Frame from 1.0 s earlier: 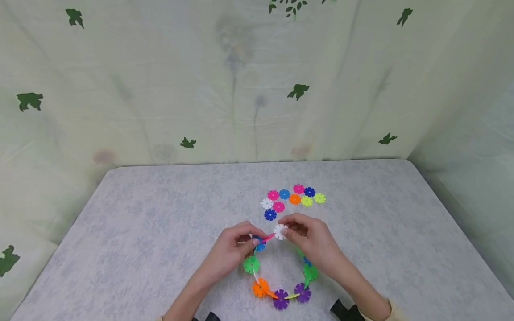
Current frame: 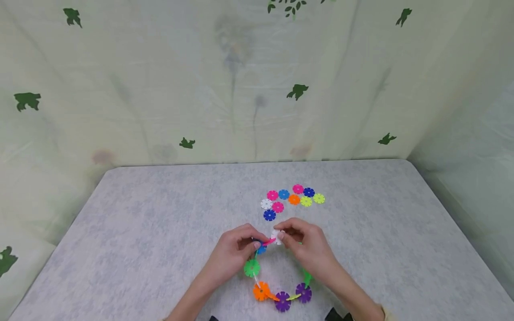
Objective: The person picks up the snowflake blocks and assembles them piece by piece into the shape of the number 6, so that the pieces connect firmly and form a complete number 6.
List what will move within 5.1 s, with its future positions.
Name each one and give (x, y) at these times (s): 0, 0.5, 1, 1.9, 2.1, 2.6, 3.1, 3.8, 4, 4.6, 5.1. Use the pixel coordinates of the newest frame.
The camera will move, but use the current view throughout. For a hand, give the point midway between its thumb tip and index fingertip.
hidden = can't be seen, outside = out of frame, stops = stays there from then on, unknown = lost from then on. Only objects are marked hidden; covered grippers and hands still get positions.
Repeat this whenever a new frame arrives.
pink snowflake block: (270, 242) (266, 245) (260, 248) (256, 249) stops
white snowflake block: (277, 236) (274, 237) (266, 239) (262, 239) stops
yellow snowflake block: (319, 199) (319, 199) (319, 199) (319, 199) (319, 198) (321, 200) (318, 205) (287, 229) (281, 231) (272, 237) (273, 238)
right hand: (269, 231) (265, 236) (264, 237) (313, 199) (315, 198) (314, 200) (310, 202) (279, 226) (275, 228) (269, 238) (269, 239)

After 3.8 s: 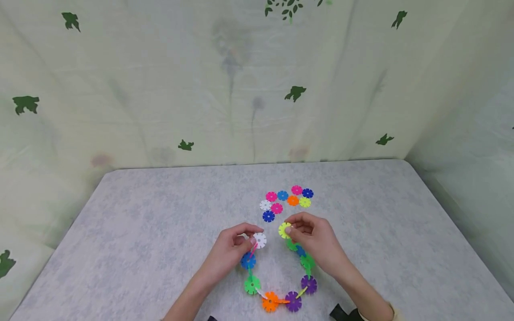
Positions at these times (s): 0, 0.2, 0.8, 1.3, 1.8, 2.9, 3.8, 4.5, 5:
yellow snowflake block: (285, 230) (280, 232) (271, 238) (271, 239) (270, 241) (268, 240) (269, 242) (269, 239) (274, 242)
right hand: (277, 227) (274, 229) (268, 239) (268, 240) (266, 242) (279, 239) (270, 243) (276, 227) (302, 196)

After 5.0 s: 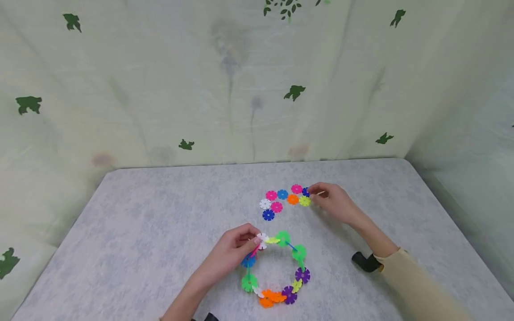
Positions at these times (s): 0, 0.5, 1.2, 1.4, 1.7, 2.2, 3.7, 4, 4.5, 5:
dark blue snowflake block: (306, 192) (308, 192) (313, 200) (309, 209) (298, 218) (279, 229) (267, 231) stops
right hand: (302, 194) (300, 195) (306, 199) (301, 207) (293, 216) (277, 227) (286, 216) (298, 204) (299, 206) (299, 208)

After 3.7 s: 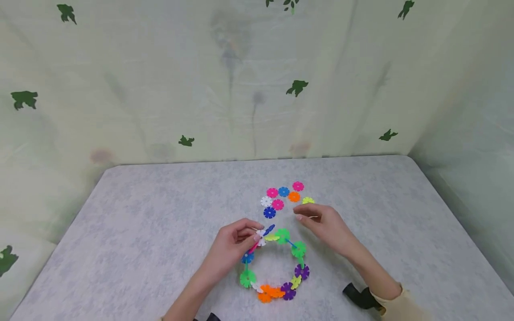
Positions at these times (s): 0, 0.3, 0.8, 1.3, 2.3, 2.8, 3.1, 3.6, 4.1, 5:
white snowflake block: (260, 238) (259, 239) (259, 240) (260, 240) (262, 241) (260, 243) (261, 244) (260, 240) (253, 243) (256, 249)
dark blue snowflake block: (268, 230) (266, 231) (266, 231) (267, 231) (270, 231) (268, 233) (270, 235) (266, 230) (259, 235) (261, 238)
yellow snowflake block: (308, 201) (308, 201) (308, 204) (309, 210) (282, 222) (278, 227) (277, 229) (274, 220) (267, 225) (268, 228)
right hand: (288, 215) (299, 202) (301, 204) (301, 206) (274, 218) (269, 224) (268, 225) (275, 210) (284, 197) (292, 193)

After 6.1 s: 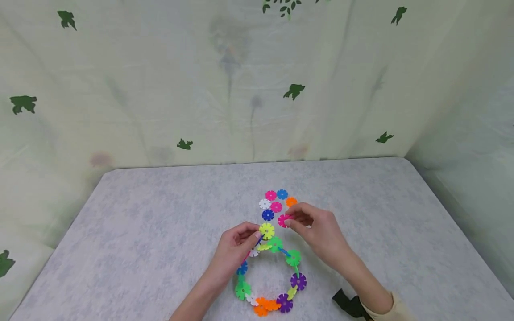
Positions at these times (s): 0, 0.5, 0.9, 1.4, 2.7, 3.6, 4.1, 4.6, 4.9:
white snowflake block: (254, 251) (255, 254) (255, 259) (255, 258) (251, 256) (254, 258) (254, 261) stops
dark blue snowflake block: (260, 240) (261, 243) (262, 247) (261, 247) (256, 245) (258, 246) (258, 249) stops
yellow snowflake block: (267, 231) (268, 233) (270, 238) (269, 238) (261, 234) (263, 236) (266, 239) stops
pink snowflake block: (284, 220) (277, 226) (276, 233) (276, 232) (264, 226) (268, 226) (272, 228) stops
orange snowflake block: (291, 202) (291, 202) (291, 202) (291, 202) (292, 204) (293, 211) (284, 218) stops
right hand: (278, 221) (272, 226) (272, 233) (270, 233) (285, 204) (285, 211) (277, 215) stops

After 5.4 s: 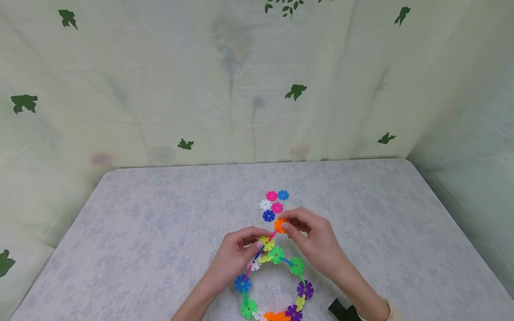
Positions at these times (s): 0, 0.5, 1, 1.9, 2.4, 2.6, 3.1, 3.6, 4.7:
pink snowflake block: (272, 235) (272, 236) (271, 235) (268, 235) (262, 232) (262, 233) (265, 231) (269, 227) (272, 227)
orange snowflake block: (281, 226) (280, 226) (278, 225) (275, 226) (268, 223) (267, 223) (270, 221) (274, 218) (277, 218)
left hand: (260, 239) (261, 239) (258, 235) (257, 235) (251, 236) (251, 237) (251, 236) (249, 238) (255, 241)
right hand: (273, 223) (271, 224) (271, 221) (270, 221) (264, 253) (262, 261) (263, 255) stops

